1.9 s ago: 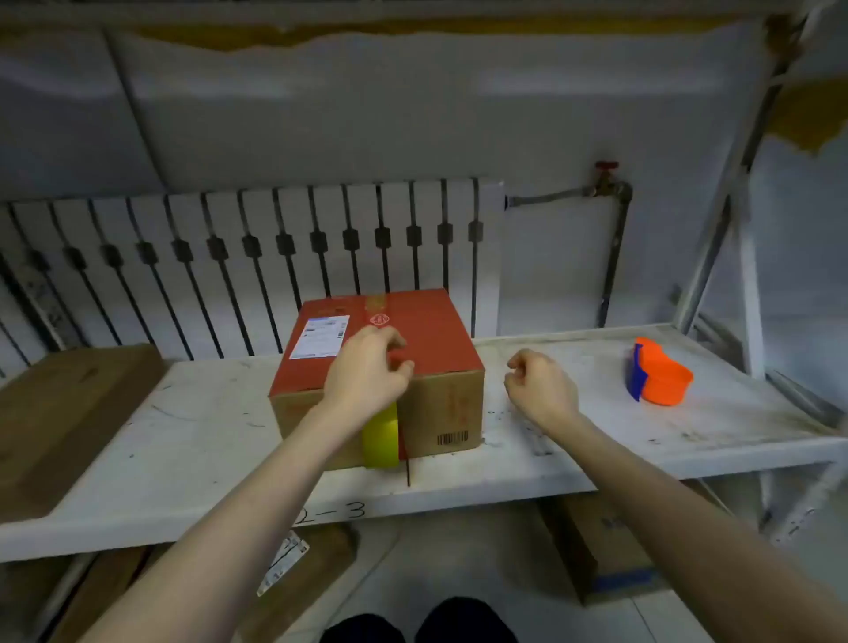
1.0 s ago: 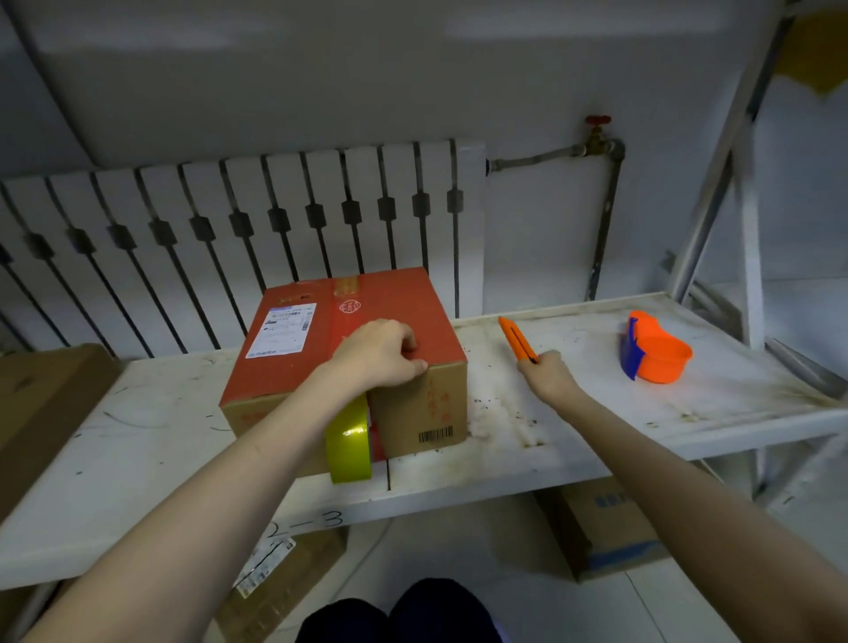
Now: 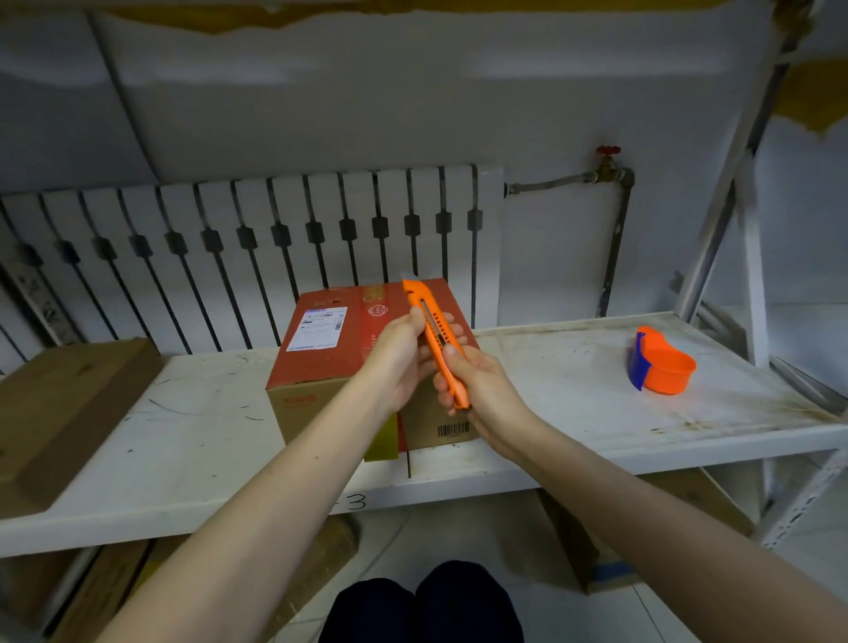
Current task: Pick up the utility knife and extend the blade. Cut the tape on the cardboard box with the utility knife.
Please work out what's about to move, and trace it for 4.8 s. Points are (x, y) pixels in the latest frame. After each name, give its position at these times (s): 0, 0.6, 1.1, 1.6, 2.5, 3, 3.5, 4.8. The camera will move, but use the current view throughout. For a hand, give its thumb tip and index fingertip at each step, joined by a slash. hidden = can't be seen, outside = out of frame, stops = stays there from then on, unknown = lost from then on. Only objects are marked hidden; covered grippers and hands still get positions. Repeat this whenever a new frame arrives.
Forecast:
orange utility knife: (439, 343) (435, 351) (374, 326) (373, 350) (378, 352) (397, 339) (448, 398) (453, 340)
yellowish tape roll: (383, 437) (383, 437) (381, 422) (385, 432) (382, 463) (383, 463) (387, 464) (358, 476)
left hand: (417, 308)/(452, 320) (414, 320)/(436, 319) (378, 373)/(365, 393) (389, 391)/(395, 420) (390, 420)/(386, 420) (387, 418)/(385, 417) (386, 414)/(385, 418) (374, 420)/(372, 423)
right hand: (443, 345)/(427, 360) (433, 339)/(419, 374) (379, 345)/(389, 344) (373, 362)/(385, 361) (374, 369)/(383, 362) (402, 361)/(406, 352) (446, 403)/(456, 394) (462, 346)/(470, 344)

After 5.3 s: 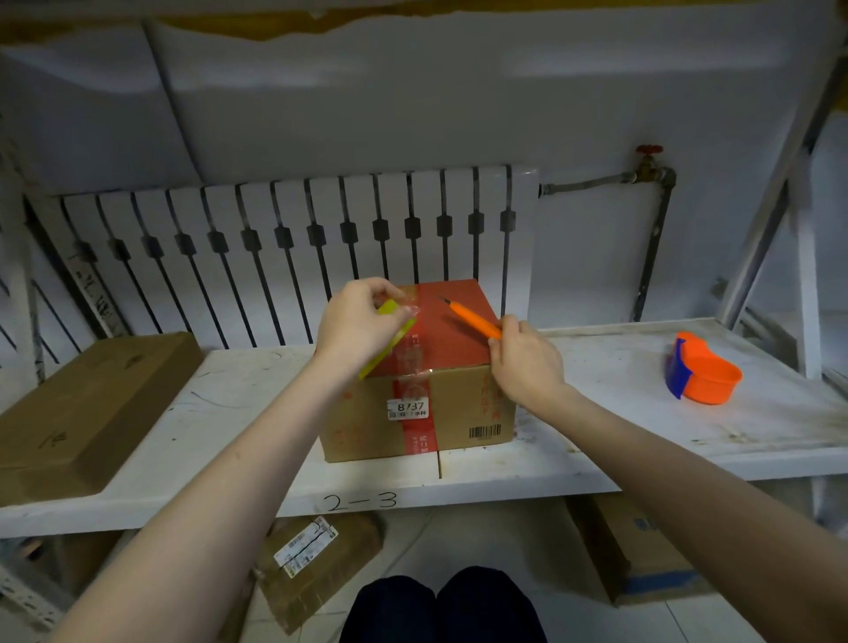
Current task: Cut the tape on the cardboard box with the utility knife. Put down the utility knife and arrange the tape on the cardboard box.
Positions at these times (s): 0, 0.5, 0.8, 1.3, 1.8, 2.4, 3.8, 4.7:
orange utility knife: (484, 326) (484, 330) (494, 325) (531, 332) (542, 354) (461, 330) stops
yellowish tape roll: (384, 335) (352, 327) (346, 327) (342, 330) stops
left hand: (412, 302)/(406, 297) (375, 332)/(380, 317) (370, 340)/(380, 323) (376, 342)/(378, 301) (475, 353)/(483, 341) (383, 360)/(389, 358) (412, 396)/(408, 395) (406, 385)/(403, 358)
right hand: (490, 332)/(499, 328) (492, 334)/(500, 330) (497, 329)/(501, 325) (542, 335)/(532, 342) (547, 344)/(535, 363) (462, 341)/(463, 321) (407, 374)/(416, 364) (421, 389)/(424, 373)

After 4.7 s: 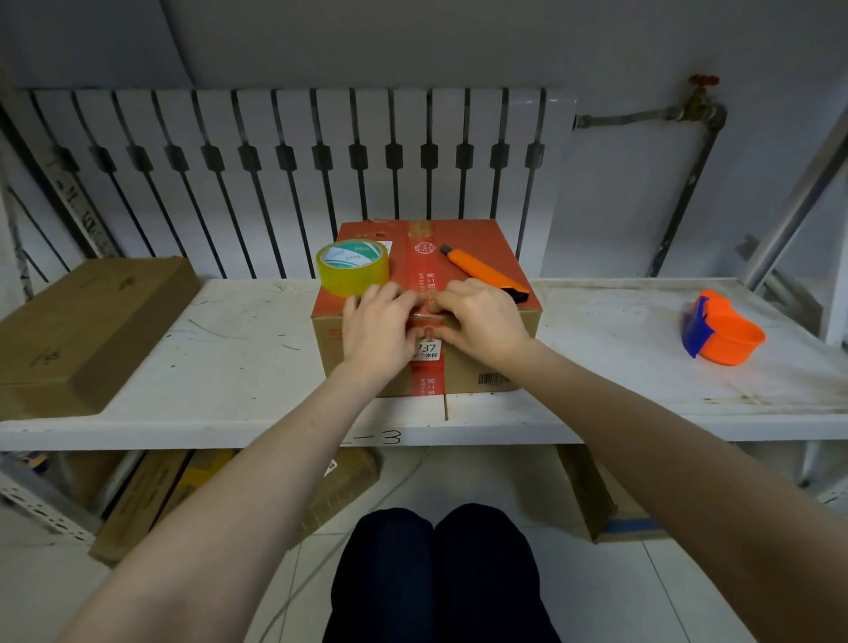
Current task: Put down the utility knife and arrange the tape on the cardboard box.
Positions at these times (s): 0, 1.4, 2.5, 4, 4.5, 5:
yellowish tape roll: (352, 266) (352, 266) (352, 266) (352, 266) (352, 266) (399, 260)
left hand: (419, 325)/(417, 297) (401, 352)/(409, 307) (420, 304)/(419, 295) (421, 319)/(416, 295) (425, 302)/(413, 279) (395, 271)/(390, 251)
right hand: (435, 331)/(439, 314) (412, 348)/(442, 303) (427, 312)/(440, 305) (432, 325)/(435, 292) (431, 322)/(436, 291) (462, 281)/(452, 249)

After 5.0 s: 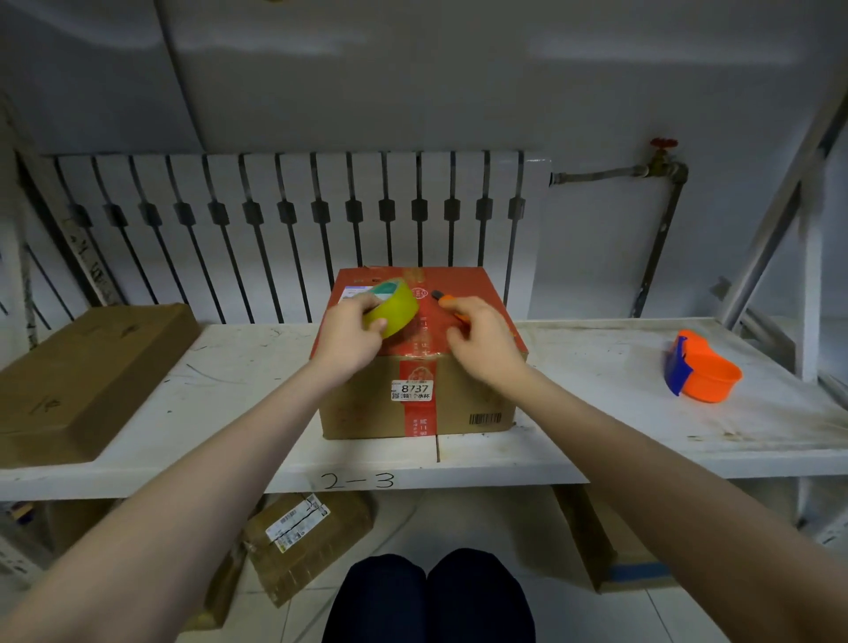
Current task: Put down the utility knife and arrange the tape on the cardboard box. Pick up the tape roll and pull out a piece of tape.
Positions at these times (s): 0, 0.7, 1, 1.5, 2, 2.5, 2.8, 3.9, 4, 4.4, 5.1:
yellowish tape roll: (390, 308) (428, 303) (424, 313) (413, 314) (406, 313) (418, 314) (416, 312) (413, 326) (412, 327) (419, 330) (425, 343)
left hand: (386, 318)/(382, 300) (428, 317)/(430, 306) (431, 328)/(435, 319) (427, 336)/(426, 320) (423, 339)/(423, 331) (438, 338)/(434, 331) (435, 338)/(431, 328) (433, 352)/(428, 343) (431, 351)/(426, 342) (436, 353)/(433, 341) (439, 358)/(431, 354)
right hand: (449, 326)/(439, 297) (429, 308)/(445, 270) (431, 319)/(434, 292) (433, 326)/(437, 293) (431, 329)/(438, 305) (437, 325)/(445, 270) (435, 325)/(449, 266) (434, 339)/(443, 285) (434, 343)/(437, 286) (441, 344)/(441, 293) (439, 349)/(436, 326)

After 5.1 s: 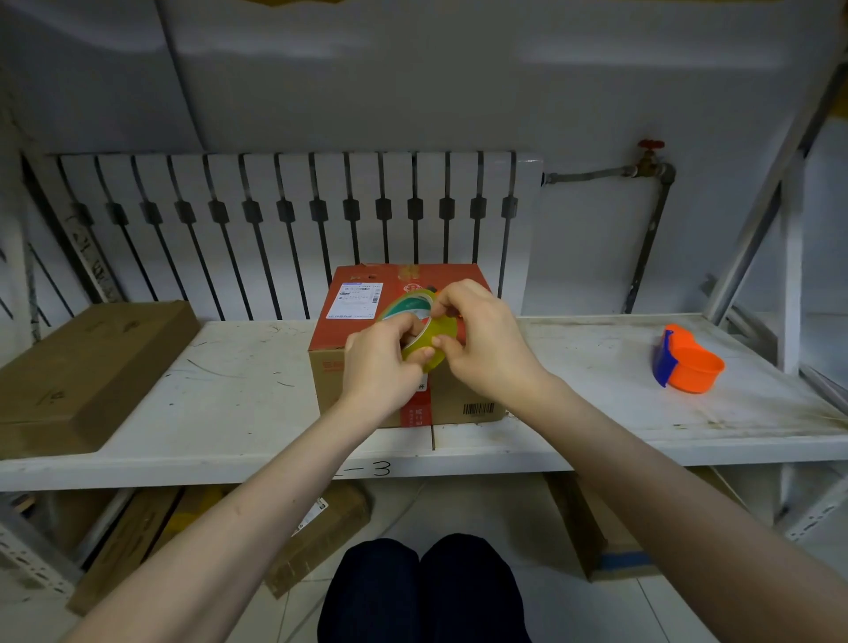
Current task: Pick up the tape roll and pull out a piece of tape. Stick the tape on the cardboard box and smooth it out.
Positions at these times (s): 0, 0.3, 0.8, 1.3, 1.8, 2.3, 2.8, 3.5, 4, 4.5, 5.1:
yellowish tape roll: (420, 330) (424, 321) (420, 325) (424, 310) (427, 313) (421, 320) (420, 314) (427, 322) (441, 336) (410, 310) (402, 297)
left hand: (433, 346)/(426, 342) (431, 344)/(427, 337) (431, 347)/(426, 337) (433, 336)/(428, 326) (438, 341)/(436, 327) (435, 347)/(433, 334) (429, 340)/(426, 328) (438, 344)/(437, 335) (442, 333)/(449, 328) (413, 295)/(411, 290) (411, 268)/(390, 262)
right hand: (433, 337)/(431, 314) (434, 334)/(430, 302) (429, 334)/(429, 271) (435, 321)/(442, 266) (452, 300)/(451, 293) (449, 300)/(451, 303) (445, 298)/(445, 283) (454, 300)/(456, 303) (469, 305)/(466, 314) (423, 275)/(421, 278) (412, 242)/(402, 242)

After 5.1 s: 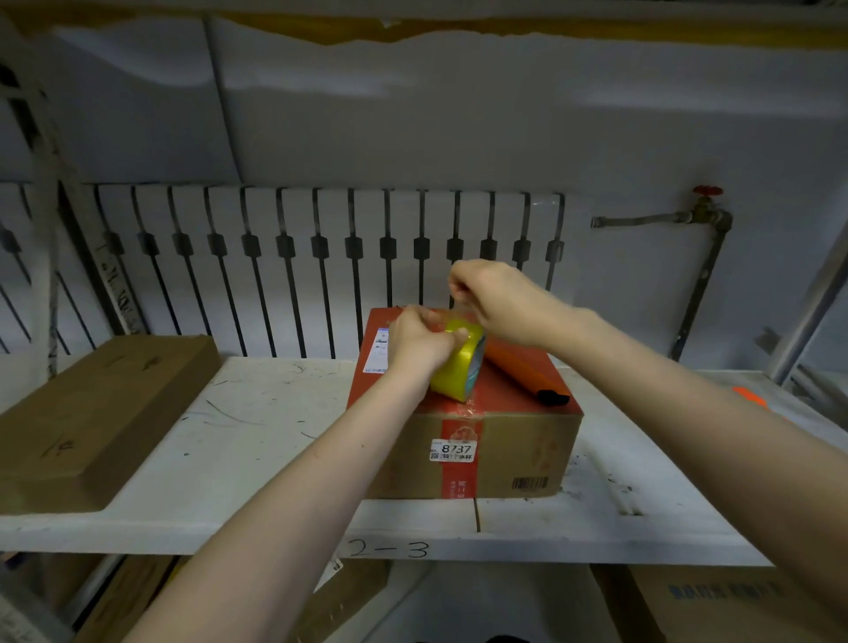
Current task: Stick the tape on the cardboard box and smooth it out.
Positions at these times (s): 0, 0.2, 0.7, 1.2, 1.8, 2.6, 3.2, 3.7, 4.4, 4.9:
left hand: (466, 326)/(443, 318) (454, 313)/(452, 300) (436, 303)/(449, 304) (434, 307)/(442, 306) (431, 299)/(435, 307) (436, 297)/(427, 282) (452, 300)/(445, 295) (452, 306)/(440, 294) (443, 311)/(446, 312) (437, 309)/(439, 309)
right hand: (472, 299)/(463, 299) (459, 297)/(461, 292) (504, 243)/(499, 240) (458, 303)/(470, 298) (456, 302)/(457, 299) (458, 309)/(456, 300) (459, 309)/(457, 310) (464, 309)/(463, 309) (455, 312)/(446, 306) (458, 314)/(452, 310)

